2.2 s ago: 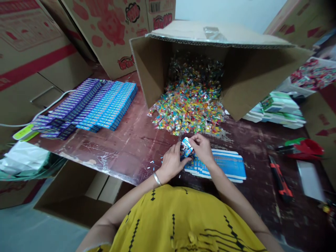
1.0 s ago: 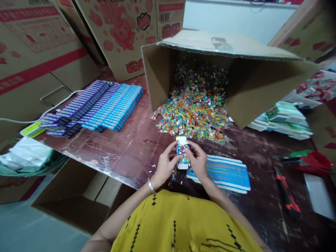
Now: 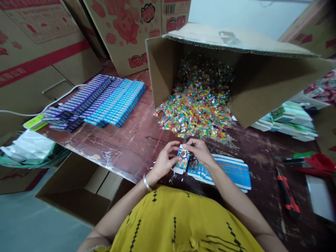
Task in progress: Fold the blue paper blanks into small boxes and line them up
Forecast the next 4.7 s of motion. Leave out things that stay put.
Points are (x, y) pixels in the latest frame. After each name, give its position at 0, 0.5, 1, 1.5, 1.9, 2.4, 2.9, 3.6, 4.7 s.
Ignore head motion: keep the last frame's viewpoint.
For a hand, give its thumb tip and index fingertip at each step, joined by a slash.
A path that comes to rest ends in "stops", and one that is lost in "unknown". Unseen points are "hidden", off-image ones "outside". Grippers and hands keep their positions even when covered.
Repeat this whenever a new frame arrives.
small blue paper box: (182, 159) (179, 154) (182, 148) (187, 148) (186, 147) (186, 156) (185, 155) (176, 144) (115, 136)
left hand: (182, 158)/(180, 144) (177, 150)/(171, 147) (179, 154)/(178, 150) (187, 155)/(187, 150) (186, 154)/(181, 139) (186, 156)/(180, 145) (184, 157)/(183, 145) (179, 153)/(173, 135) (113, 140)/(113, 131)
right hand: (183, 145)/(186, 148) (209, 137)/(209, 134) (228, 131)/(225, 131) (193, 139)/(191, 141) (190, 145)/(189, 140) (187, 146)/(190, 146) (187, 146)/(187, 147) (178, 153)/(178, 138) (178, 157)/(177, 148)

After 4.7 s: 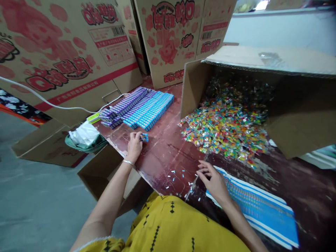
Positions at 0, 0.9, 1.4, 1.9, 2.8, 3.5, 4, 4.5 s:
small blue paper box: (143, 138) (140, 130) hidden hidden hidden hidden hidden hidden
small blue paper box: hidden hidden (216, 180) (220, 173) (203, 163) (204, 172) (202, 172) (204, 175)
left hand: (141, 141)/(143, 134) (145, 132)/(138, 129) (211, 192)/(205, 173) (220, 189)/(214, 165) (204, 161)/(203, 157) (204, 170)/(204, 161) (202, 169)/(202, 157) (203, 171)/(207, 161)
right hand: (199, 171)/(198, 162) (212, 172)/(209, 168) (220, 167)/(217, 166) (224, 162)/(225, 167) (208, 163)/(207, 167) (209, 162)/(208, 165) (206, 160)/(208, 163) (208, 162)/(210, 167)

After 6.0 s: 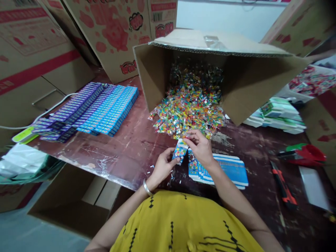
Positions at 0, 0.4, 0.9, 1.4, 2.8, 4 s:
small blue paper box: (181, 150) (178, 148) (178, 156) (179, 155) (123, 144) (96, 138)
left hand: (181, 159)/(181, 151) (180, 155)/(174, 142) (180, 157)/(174, 148) (180, 158)/(175, 143) (118, 148)/(120, 144) (105, 145)/(84, 129)
right hand: (185, 139)/(186, 135) (182, 145)/(181, 141) (180, 147)/(182, 144) (178, 145)/(182, 147) (173, 156)/(170, 145) (177, 156)/(177, 147)

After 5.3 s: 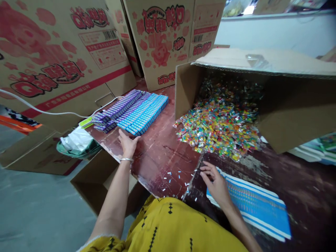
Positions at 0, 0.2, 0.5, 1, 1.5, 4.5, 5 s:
small blue paper box: hidden (213, 179) (215, 182) (215, 173) (209, 190) hidden (204, 176)
left hand: (139, 137)/(119, 129) (161, 149)/(147, 135) (212, 199)/(208, 163) (216, 188)/(211, 164) (210, 195)/(212, 178) unknown
right hand: (205, 171)/(205, 162) (229, 165)/(226, 160) (219, 166)/(216, 163) (223, 165)/(224, 170) (217, 180)/(215, 190) unknown

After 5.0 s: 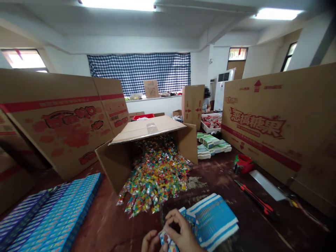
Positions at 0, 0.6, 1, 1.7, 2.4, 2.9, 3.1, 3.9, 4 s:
small blue paper box: (168, 240) outside outside outside (160, 244) (168, 235) (169, 235) (172, 244) (171, 244)
right hand: (167, 230)/(167, 227) (160, 235)/(167, 238) (163, 234)/(170, 241) outside/(153, 240) (185, 188)/(184, 188) (168, 216)/(167, 219) (166, 218)/(166, 220) (168, 223)/(171, 223) (167, 227)/(171, 225)

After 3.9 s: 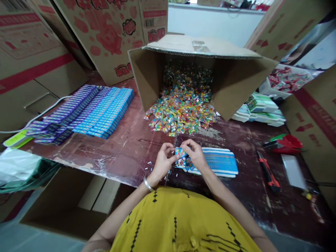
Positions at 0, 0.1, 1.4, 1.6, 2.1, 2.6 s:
small blue paper box: (180, 157) (180, 158) (153, 146) (134, 142) (118, 140) (116, 135)
left hand: (181, 155)/(174, 148) (180, 156)/(174, 148) (155, 146)/(152, 140) (137, 140)/(135, 135) (120, 136)/(119, 133) (119, 134)/(118, 129)
right hand: (182, 147)/(184, 147) (180, 148)/(183, 148) (175, 159)/(176, 138) (185, 154)/(183, 142) (192, 156)/(190, 151) (199, 154)/(197, 150)

